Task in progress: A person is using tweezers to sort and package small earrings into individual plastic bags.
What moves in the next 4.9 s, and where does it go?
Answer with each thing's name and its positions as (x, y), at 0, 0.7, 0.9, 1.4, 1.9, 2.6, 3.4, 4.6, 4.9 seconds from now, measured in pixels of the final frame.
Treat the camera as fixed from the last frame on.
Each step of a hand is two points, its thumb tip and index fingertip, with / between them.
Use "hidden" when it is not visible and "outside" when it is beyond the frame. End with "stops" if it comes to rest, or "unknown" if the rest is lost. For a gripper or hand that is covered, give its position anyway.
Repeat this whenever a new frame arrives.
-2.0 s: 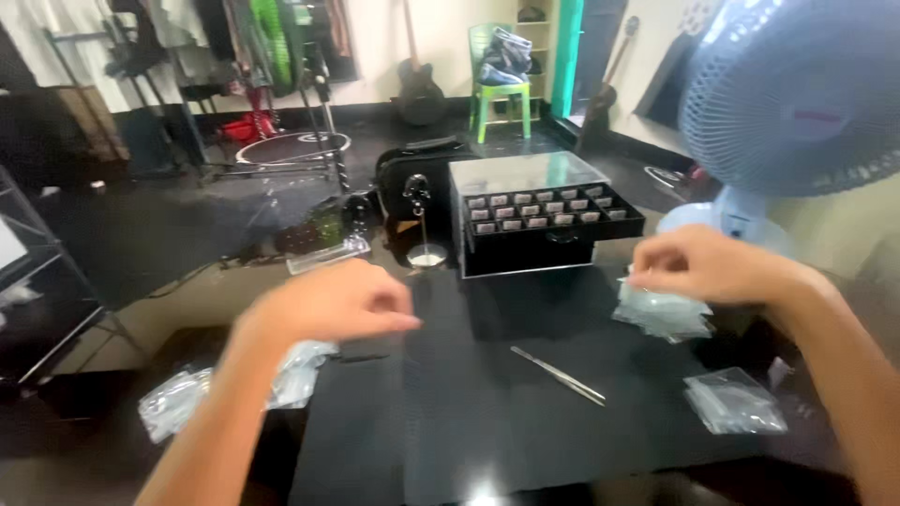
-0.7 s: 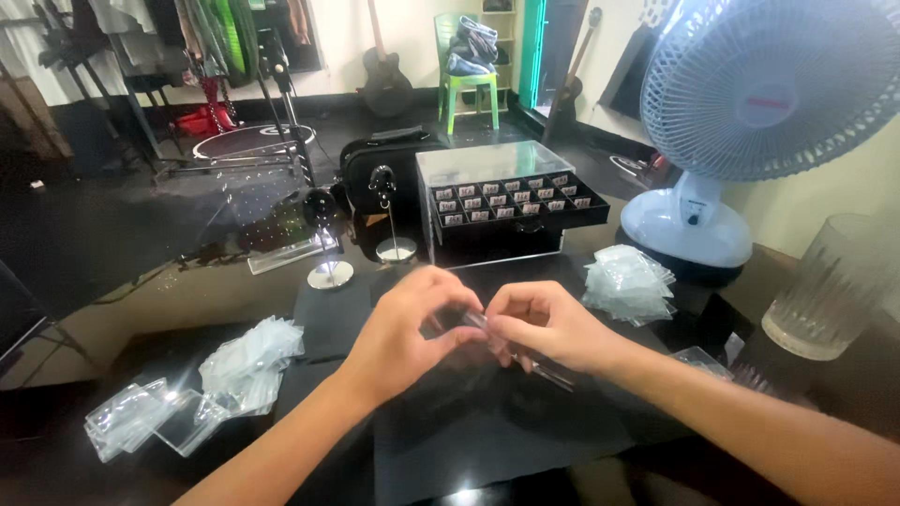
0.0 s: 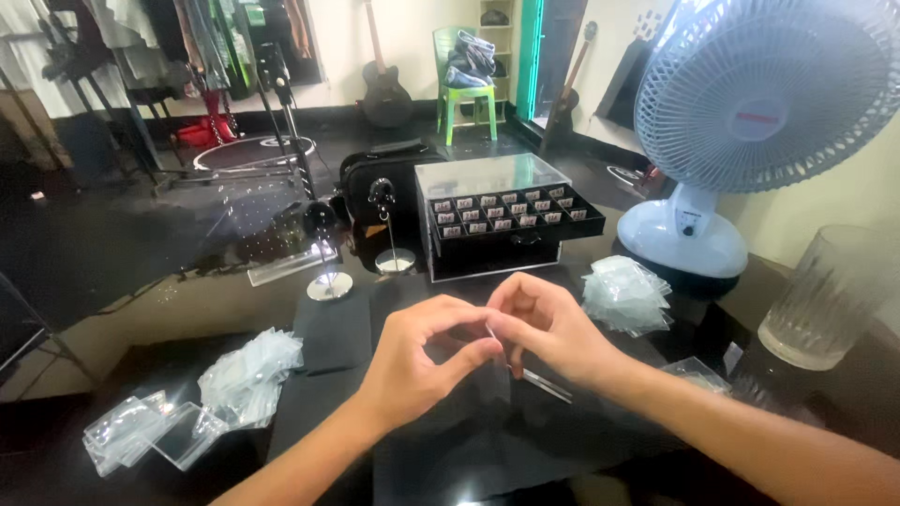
metal tweezers: (536, 379) (536, 379) (536, 379) (536, 379) (536, 379) (536, 379) (589, 175) (564, 188) (571, 180)
small clear zip bag: (487, 354) (474, 374) (472, 369) (480, 371) (468, 348) (451, 317) (455, 328) stops
left hand: (497, 345)/(502, 322) (480, 345)/(473, 334) (479, 346)/(474, 344) (478, 343)/(467, 344) (486, 355)/(492, 356) (471, 323)/(463, 292) (476, 339)/(465, 304) (480, 349)/(468, 316) (478, 347)/(468, 317)
right hand: (486, 319)/(492, 321) (485, 335)/(478, 340) (486, 336)/(481, 343) (484, 340)/(484, 346) (489, 351)/(492, 356) (515, 334)/(513, 339) (583, 175)/(581, 182) (561, 190)/(566, 198) (569, 181)/(575, 185)

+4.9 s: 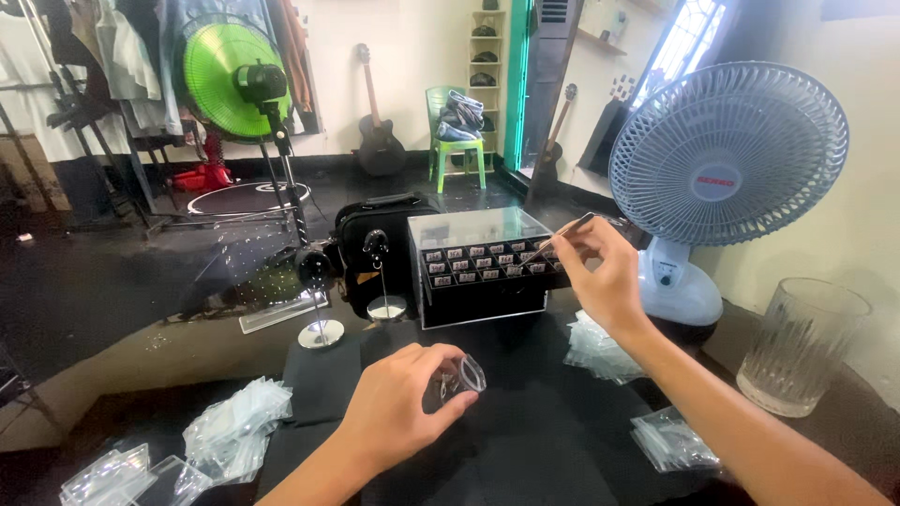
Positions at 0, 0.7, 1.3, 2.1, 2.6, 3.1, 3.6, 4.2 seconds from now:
metal tweezers: (555, 240) (493, 322) (507, 434) stops
small clear zip bag: (454, 379) (457, 375) (462, 400) (484, 410) (482, 392) (479, 396) (480, 384) (478, 386)
left hand: (472, 398)/(462, 367) (473, 390)/(454, 356) (481, 399)/(458, 397) (470, 385)/(469, 392) (463, 374)/(462, 382) (462, 373)/(465, 376) (461, 369)/(462, 367) (456, 365)/(455, 364)
right hand: (554, 240)/(560, 243) (490, 323)/(494, 319) (489, 357)/(468, 355) (479, 384)/(476, 385) (484, 371)/(482, 374) (479, 374)/(478, 374) (485, 358)/(483, 362) (483, 365)/(482, 360)

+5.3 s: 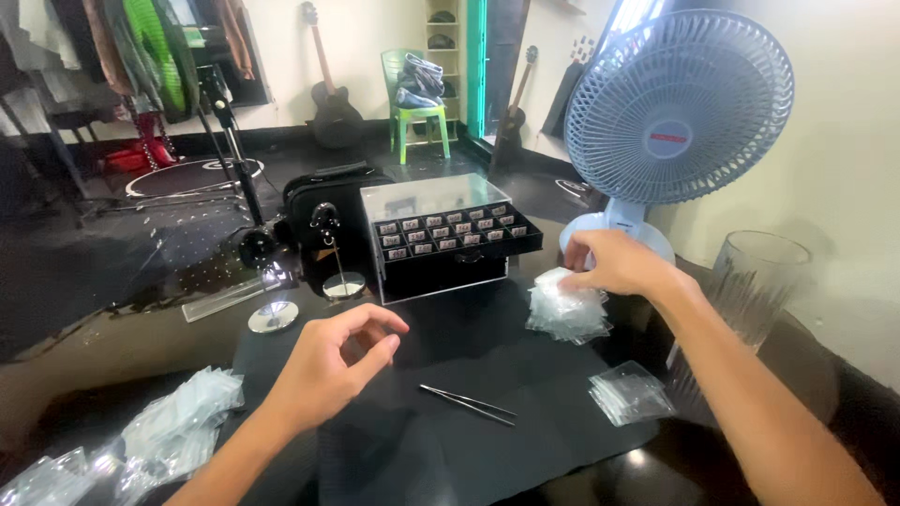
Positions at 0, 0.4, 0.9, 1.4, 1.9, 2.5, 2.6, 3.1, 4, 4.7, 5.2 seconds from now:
metal tweezers: (468, 403) (468, 403) (468, 403) (468, 403) (468, 403) (468, 403) (468, 403) (468, 403) (468, 403) (503, 243) (505, 209)
small clear zip bag: (565, 290) (520, 283) hidden hidden hidden hidden hidden hidden hidden hidden hidden
small clear zip bag: hidden hidden (159, 426) (161, 418) (185, 387) (423, 397) (429, 404) (420, 407) (389, 353) (379, 336) (402, 358)
left hand: (393, 342)/(404, 340) (206, 375)/(194, 373) (163, 431)/(162, 392) (130, 420)/(126, 423) (180, 378)/(176, 374) (429, 372)/(430, 357) (418, 372)/(426, 369) (428, 374)/(425, 380) (410, 360)/(404, 330) (403, 347)/(397, 323) (425, 371)/(422, 344)
right hand: (562, 287)/(572, 269) (526, 269)/(528, 272) (477, 349)/(467, 339) (472, 352)/(481, 353) (468, 347)/(476, 348) (439, 367)/(441, 378) (435, 368)/(437, 384) (436, 398)/(440, 405) (459, 404)/(463, 394) (501, 248)/(497, 250) (493, 222)/(497, 219)

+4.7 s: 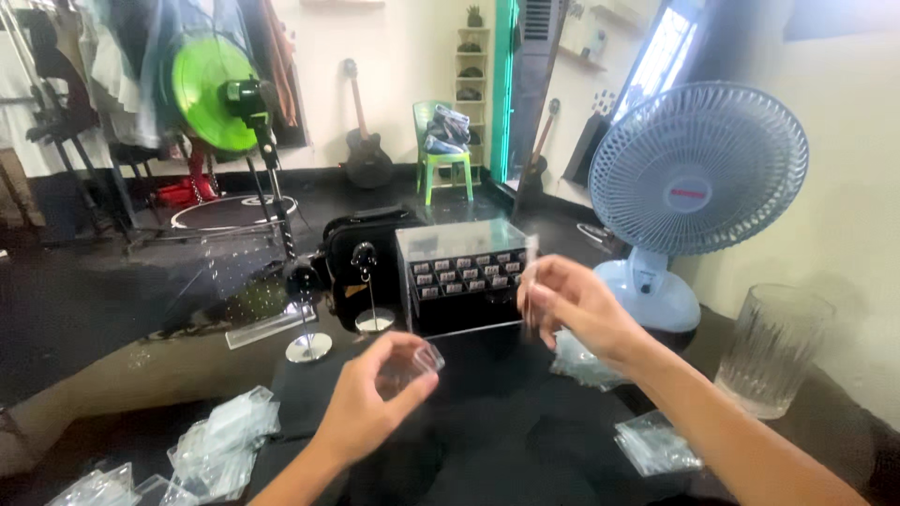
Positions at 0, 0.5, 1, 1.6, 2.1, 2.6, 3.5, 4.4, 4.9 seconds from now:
metal tweezers: (530, 285) (532, 255) (534, 257) (537, 256) (536, 257) (535, 253) (482, 413) hidden hidden
small clear zip bag: (412, 367) (432, 389) (435, 392) (437, 392) (438, 395) (432, 378) (438, 396) (464, 413) (474, 419)
left hand: (434, 378)/(428, 356) (454, 403)/(451, 377) (457, 408)/(450, 380) (459, 408)/(453, 381) (462, 412)/(455, 383) (456, 392)/(442, 369) (457, 394)/(434, 394) (450, 384)/(456, 398) (457, 397)/(463, 405)
right hand: (528, 290)/(524, 292) (520, 265)/(524, 263) (526, 259)/(532, 256) (530, 257)/(536, 256) (530, 257)/(535, 255) (530, 252)/(534, 252) (484, 402)/(479, 382) (468, 388)/(467, 388) (472, 393)/(468, 395)

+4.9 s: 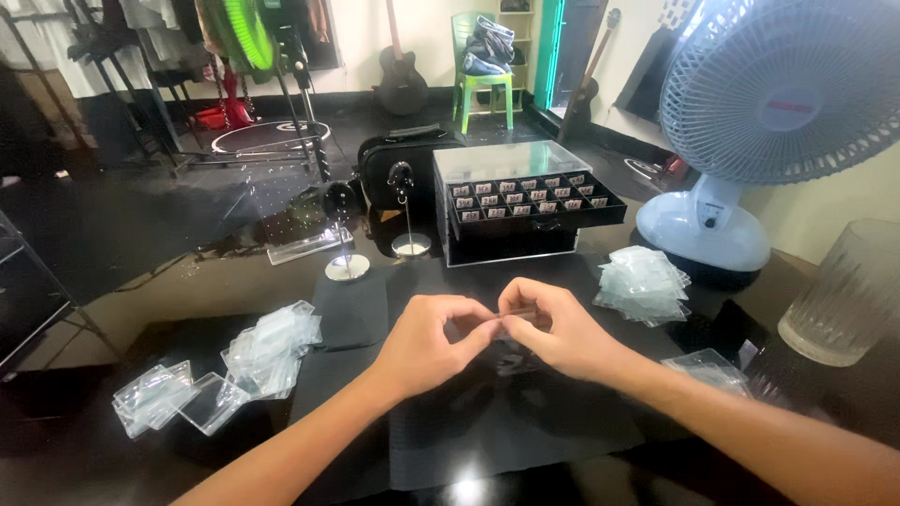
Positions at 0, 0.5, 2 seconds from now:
small clear zip bag: (510, 346) (511, 347) (492, 342)
left hand: (495, 323)/(500, 331) (496, 324)/(494, 326) (495, 323)/(487, 316)

